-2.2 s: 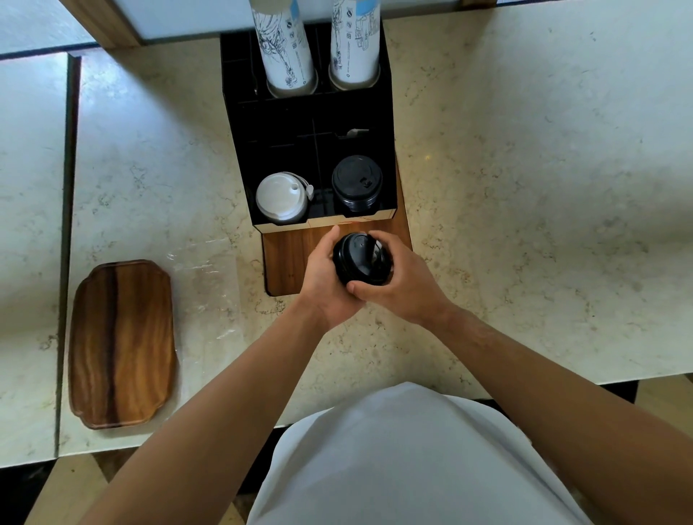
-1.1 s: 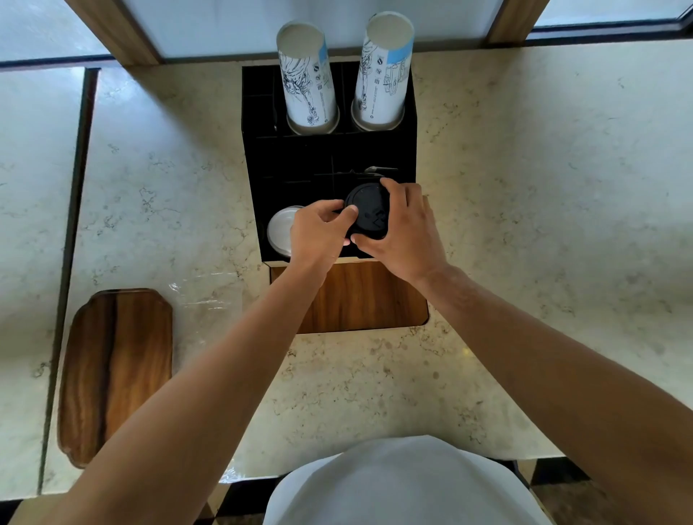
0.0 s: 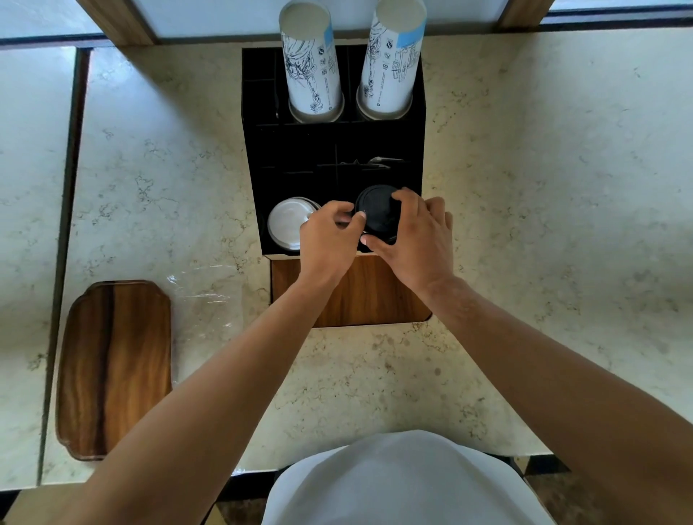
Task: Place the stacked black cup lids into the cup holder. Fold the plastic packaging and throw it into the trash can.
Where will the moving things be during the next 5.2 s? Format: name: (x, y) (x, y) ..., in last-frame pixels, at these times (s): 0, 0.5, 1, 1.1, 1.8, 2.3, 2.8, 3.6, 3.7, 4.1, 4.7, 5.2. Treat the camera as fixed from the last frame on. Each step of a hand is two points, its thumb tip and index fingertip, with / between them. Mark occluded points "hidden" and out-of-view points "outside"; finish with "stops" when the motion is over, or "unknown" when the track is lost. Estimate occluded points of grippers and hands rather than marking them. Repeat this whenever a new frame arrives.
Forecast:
left hand: (357, 209)/(350, 203) (346, 222)/(346, 212) (346, 220)/(343, 207) (347, 221)/(347, 208) (344, 225)/(349, 206) (344, 242)/(353, 217) (347, 247)/(345, 220) (347, 236)/(356, 224) (347, 234)/(363, 228) (340, 242)/(335, 221) (236, 328)/(230, 309) (168, 400)/(160, 380)
right hand: (365, 237)/(400, 197) (361, 235)/(395, 188) (365, 238)/(402, 180) (370, 237)/(401, 182) (374, 241)/(407, 199) (373, 233)/(405, 199) (384, 240)/(388, 197) (390, 240)/(388, 194) (392, 242)/(391, 190) (393, 256)/(408, 203) (299, 314)/(299, 287) (247, 367)/(262, 371)

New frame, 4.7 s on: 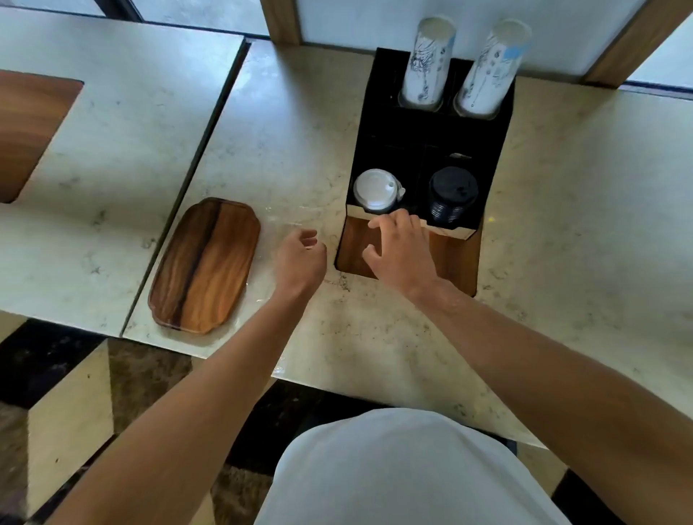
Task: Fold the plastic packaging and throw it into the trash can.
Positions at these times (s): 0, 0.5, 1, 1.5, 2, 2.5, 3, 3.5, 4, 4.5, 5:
clear plastic packaging: (284, 244) (284, 244) (293, 288) (349, 288) (395, 294) (402, 287) (404, 275) (403, 268) (399, 290) (402, 288) (409, 295)
left hand: (319, 243)/(315, 232) (246, 290)/(242, 276) (260, 285)/(251, 279) (328, 284)/(325, 279) (376, 285)/(374, 286) (366, 301)/(369, 275) (393, 305)/(391, 299) (385, 298)/(385, 291) (395, 287)/(387, 293) (396, 294)/(390, 289) (401, 297)/(402, 299)
right hand: (371, 246)/(374, 227) (310, 288)/(320, 295) (308, 293)/(309, 299) (377, 269)/(376, 270) (428, 286)/(422, 287) (439, 308)/(449, 288) (448, 315)/(426, 300) (427, 296)/(422, 309) (422, 296)/(414, 301) (422, 302)/(428, 293) (427, 296)/(418, 292)

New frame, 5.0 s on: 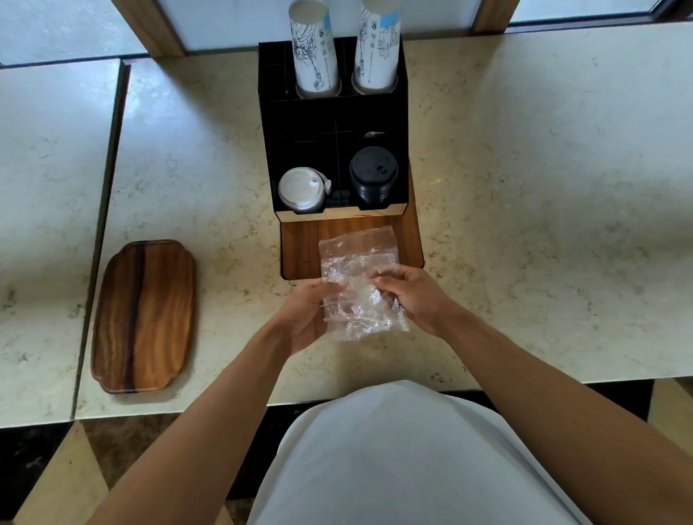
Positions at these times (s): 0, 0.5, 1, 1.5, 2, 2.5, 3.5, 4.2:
clear plastic packaging: (362, 284) (363, 273) (357, 263) (369, 269) (367, 265) (366, 286) (379, 319) (369, 286)
left hand: (350, 291)/(353, 292) (337, 290)/(343, 286) (333, 287)/(341, 264) (335, 312)/(347, 279) (358, 291)/(349, 276) (365, 304)/(364, 295) (369, 314)/(368, 306) (357, 293)/(360, 290)
right hand: (376, 281)/(367, 280) (382, 278)/(379, 292) (388, 274)/(375, 262) (404, 280)/(403, 276) (400, 294)/(397, 285) (386, 272)/(379, 275) (381, 292)/(382, 287) (384, 293)/(376, 293)

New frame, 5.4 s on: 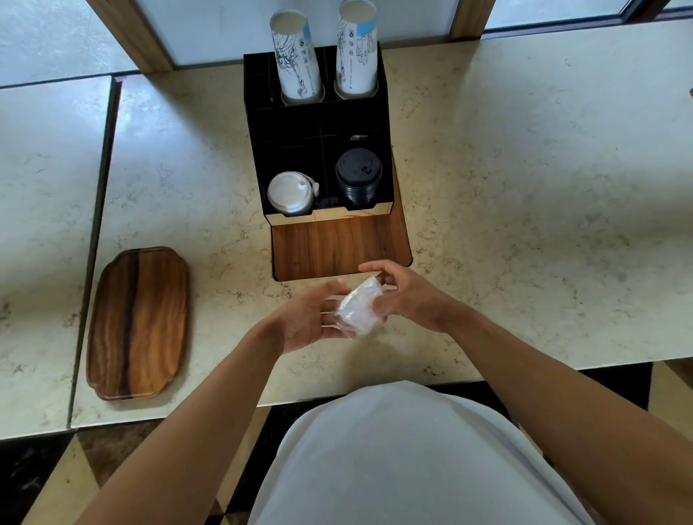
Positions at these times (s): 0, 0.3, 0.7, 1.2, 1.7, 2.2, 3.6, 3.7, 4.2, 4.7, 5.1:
clear plastic packaging: (362, 305) (362, 297) (360, 288) (364, 290) (366, 288) (361, 296) (495, 346) (514, 361) (594, 477) (507, 451) (477, 409)
left hand: (349, 289)/(356, 302) (362, 308)/(365, 301) (357, 294)/(363, 293) (348, 294)/(355, 286) (347, 295)/(361, 284) (357, 311)/(353, 283) (478, 352)/(470, 339) (501, 370)/(491, 354) (586, 468)/(581, 452) (506, 441)/(507, 435) (475, 401)/(479, 401)
right hand: (372, 311)/(360, 272) (367, 289)/(364, 269) (364, 294)/(360, 297) (370, 294)/(363, 291) (372, 291)/(360, 280) (378, 291)/(362, 282) (504, 353)/(504, 348) (527, 371)/(527, 366) (601, 492)/(606, 486) (507, 463)/(508, 459) (479, 419)/(480, 415)

